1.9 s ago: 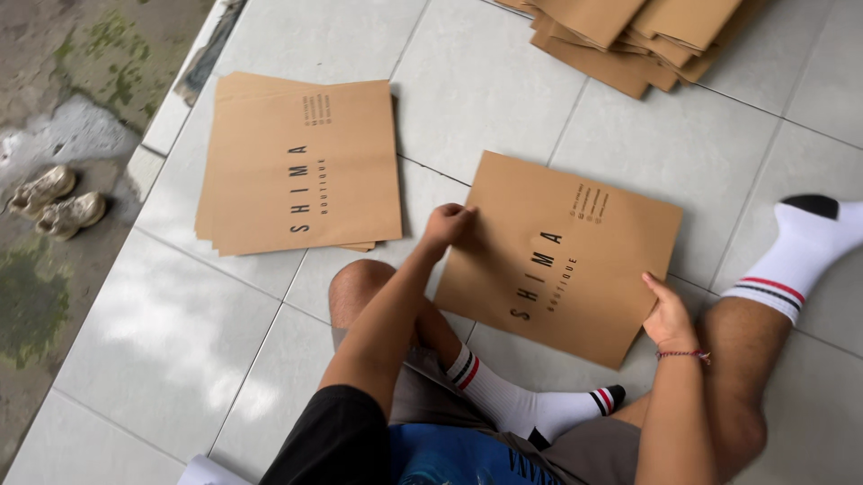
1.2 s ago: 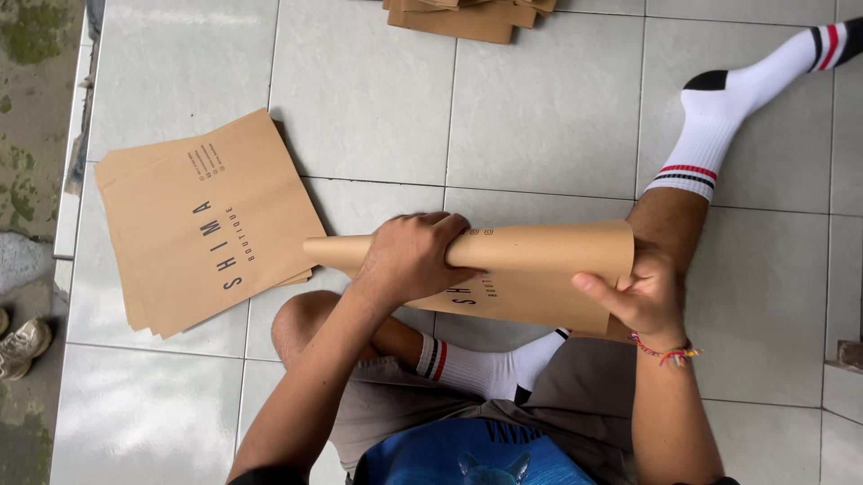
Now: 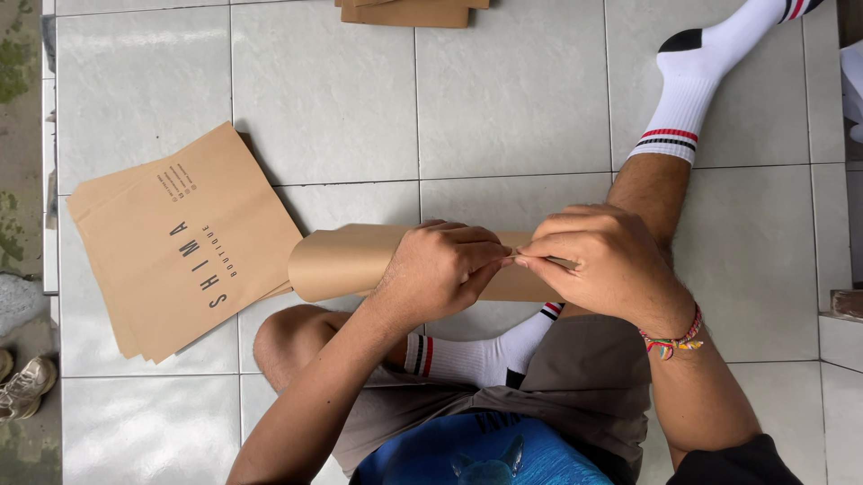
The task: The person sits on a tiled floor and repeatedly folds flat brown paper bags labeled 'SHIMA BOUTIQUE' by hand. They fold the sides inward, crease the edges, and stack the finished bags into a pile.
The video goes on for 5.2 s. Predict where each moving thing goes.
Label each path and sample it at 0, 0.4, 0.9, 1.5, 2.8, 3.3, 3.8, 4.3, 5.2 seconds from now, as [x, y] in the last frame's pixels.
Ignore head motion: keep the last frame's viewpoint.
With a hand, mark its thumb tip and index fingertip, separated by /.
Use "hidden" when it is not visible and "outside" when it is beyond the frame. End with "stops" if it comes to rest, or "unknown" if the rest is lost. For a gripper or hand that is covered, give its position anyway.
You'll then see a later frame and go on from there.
brown SHIMA paper bag: [445, 263] [379, 185] [450, 194] [423, 188] [487, 170] [476, 173] [460, 200] [473, 199] [469, 198]
left hand: [497, 259]/[504, 258] [499, 234]/[503, 216] [372, 236]/[376, 246] [419, 238]/[344, 202] [398, 168]/[389, 132] [437, 312]/[430, 246] [430, 240]/[408, 230] [422, 246]/[412, 231] [416, 246]/[412, 238]
right hand: [532, 248]/[529, 260] [512, 232]/[508, 225] [418, 243]/[409, 215] [494, 183]/[498, 150] [449, 243]/[448, 210] [463, 225]/[464, 193] [507, 240]/[536, 202] [424, 206]/[418, 177] [443, 325]/[425, 278]

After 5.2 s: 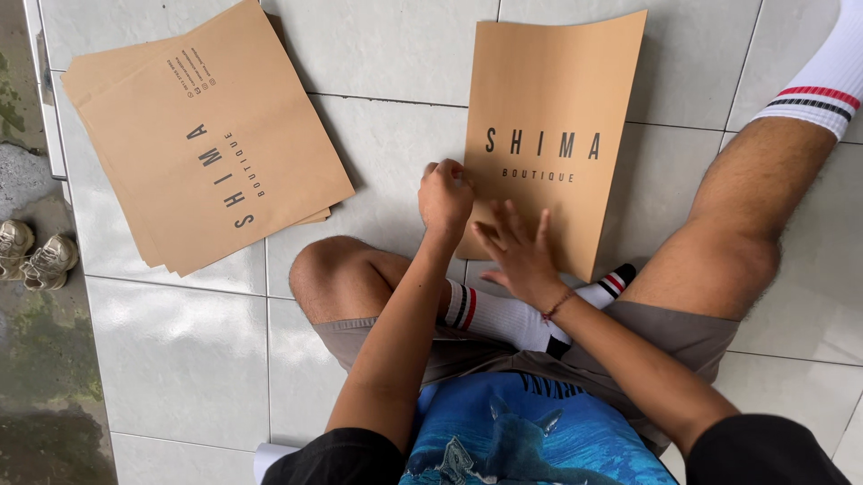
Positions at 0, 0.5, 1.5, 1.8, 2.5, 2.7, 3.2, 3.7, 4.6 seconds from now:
brown SHIMA paper bag: [546, 141] [510, 126] [505, 142] [511, 44] outside outside hidden hidden hidden
brown SHIMA paper bag: [216, 137] [216, 137] [216, 137] [216, 137] [366, 145] [458, 135] [521, 147] [503, 149] [488, 193]
left hand: [464, 184]/[461, 174] [508, 208]/[476, 144] [513, 217]/[473, 151] [416, 150]/[384, 127] [468, 219]/[472, 212] [455, 194]/[444, 186] [417, 166]/[394, 146] [403, 145]/[402, 167] [489, 245]/[501, 135]
right hand: [481, 276]/[471, 225] [510, 230]/[509, 189] [530, 230]/[557, 196] [565, 180]/[575, 148] [482, 135]/[494, 109] [542, 142]/[580, 81] [602, 168]/[635, 118] [622, 115]/[622, 113] [606, 233]/[625, 235]

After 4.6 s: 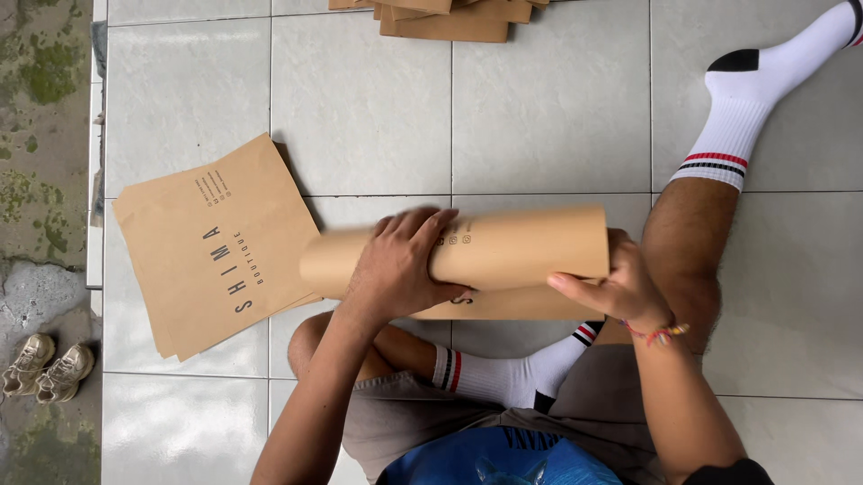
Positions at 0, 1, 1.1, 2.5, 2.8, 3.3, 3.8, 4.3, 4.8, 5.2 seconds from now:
brown SHIMA paper bag: [461, 259] [463, 287] [462, 287] [468, 212] [448, 204] [448, 202] [517, 196] [514, 191] [501, 197] [490, 217]
left hand: [460, 297]/[456, 209] [536, 290]/[519, 266] [532, 276]/[532, 275] [384, 249]/[390, 233] [439, 246]/[370, 218] [441, 245]/[369, 211] [478, 330]/[470, 274] [426, 190]/[420, 151] [474, 304]/[446, 262] [461, 255]/[436, 254]
right hand: [550, 277]/[566, 276] [546, 268]/[552, 277] [544, 268]/[548, 275] [430, 260]/[417, 232] [474, 234]/[477, 194] [520, 219]/[531, 161] [472, 250]/[473, 218] [470, 253]/[471, 219] [514, 216]/[538, 186] [541, 255]/[558, 229]

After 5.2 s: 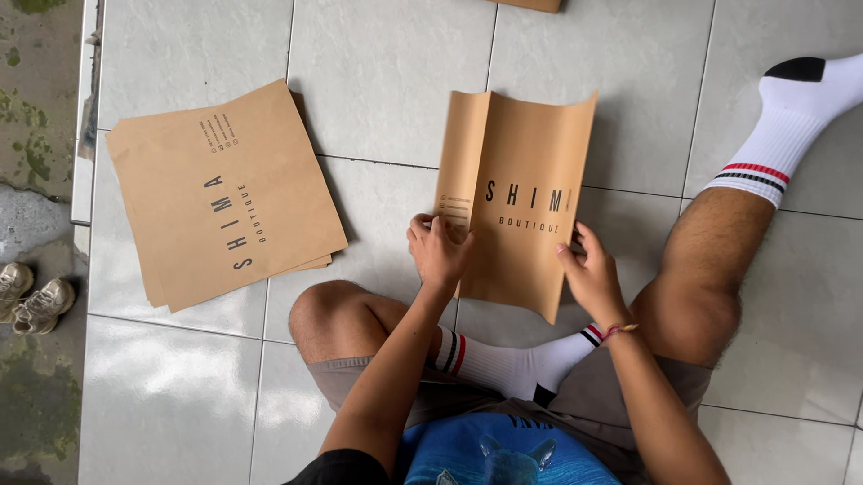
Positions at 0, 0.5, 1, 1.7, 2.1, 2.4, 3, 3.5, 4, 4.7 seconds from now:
brown SHIMA paper bag: [515, 202] [530, 198] [527, 193] [518, 196] [515, 187] [511, 188] [471, 211] outside stops
brown SHIMA paper bag: [229, 195] [229, 195] [229, 195] [229, 195] [229, 195] [229, 195] [229, 195] [215, 196] [363, 191] [494, 215]
left hand: [475, 237]/[449, 233] [465, 240]/[454, 223] [454, 242]/[458, 228] [458, 251]/[463, 226] [500, 270]/[480, 211] [497, 272]/[478, 210] [495, 261]/[460, 209] [352, 258]/[306, 206] [471, 261]/[474, 258] [403, 215]/[391, 207]
right hand: [560, 248]/[580, 223] [472, 195]/[473, 162] [476, 136]/[480, 104] [559, 223]/[562, 186] [532, 191]/[536, 160] [529, 202]/[546, 147] [511, 295]/[521, 259] [512, 163]/[523, 115] [458, 182]/[478, 147] [569, 219]/[601, 188]

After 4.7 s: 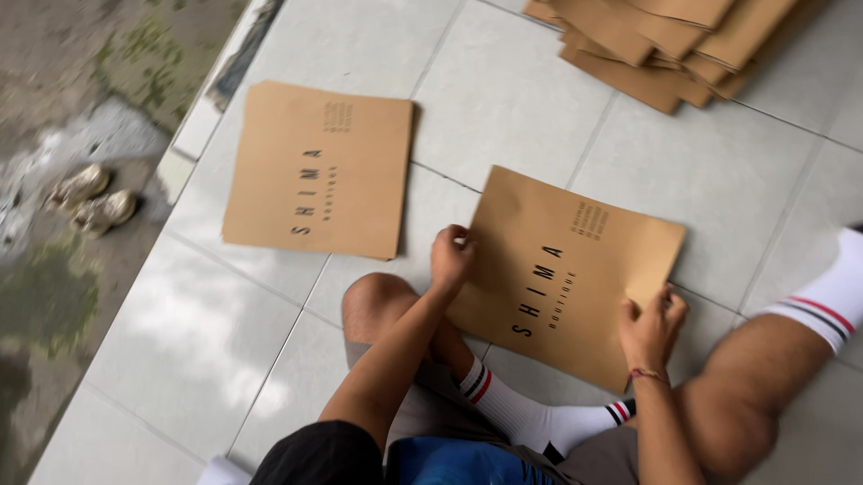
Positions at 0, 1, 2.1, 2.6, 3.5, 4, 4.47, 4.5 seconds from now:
brown SHIMA paper bag: [564, 272] [575, 295] [570, 304] [587, 308] [574, 255] [544, 239] stops
left hand: [474, 244]/[465, 233] [556, 324]/[575, 260] [565, 313]/[558, 309] [656, 329]/[644, 327] [495, 250]/[486, 257] [523, 269]/[470, 220] [519, 278]/[471, 208] [518, 278]/[471, 208]
right hand: [628, 301]/[668, 283] [669, 359]/[680, 384] [675, 344]/[670, 340] [691, 331]/[677, 338] [519, 284]/[526, 252] [536, 275]/[551, 242] [617, 265]/[647, 228] [608, 274]/[643, 232]

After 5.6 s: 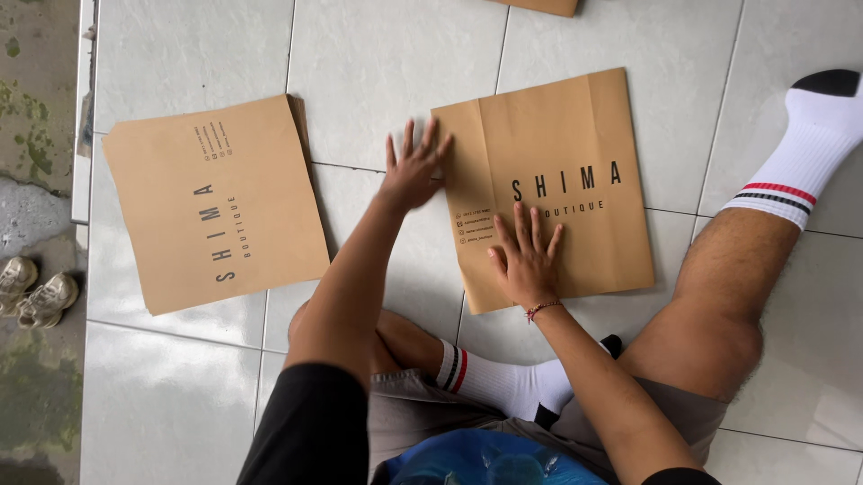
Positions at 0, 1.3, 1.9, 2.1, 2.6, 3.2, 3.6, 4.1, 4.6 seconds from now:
brown SHIMA paper bag: [545, 189] [528, 219] [529, 214] [526, 216] [515, 215] [490, 211] [494, 209] [506, 132] outside
left hand: [444, 187]/[453, 135] [469, 251]/[454, 231] [453, 251]/[456, 234] [458, 250]/[455, 238] [466, 261]/[469, 241] [504, 283]/[478, 220] [500, 279]/[478, 217] [406, 222]/[383, 207] [318, 248]/[316, 249]
right hand: [490, 249]/[495, 215] [473, 206]/[473, 174] [474, 144]/[475, 111] [473, 199]/[471, 153] [565, 239]/[570, 200] [548, 164]/[562, 127] [502, 330]/[519, 268] [555, 250]/[559, 216] [479, 227]/[475, 206]

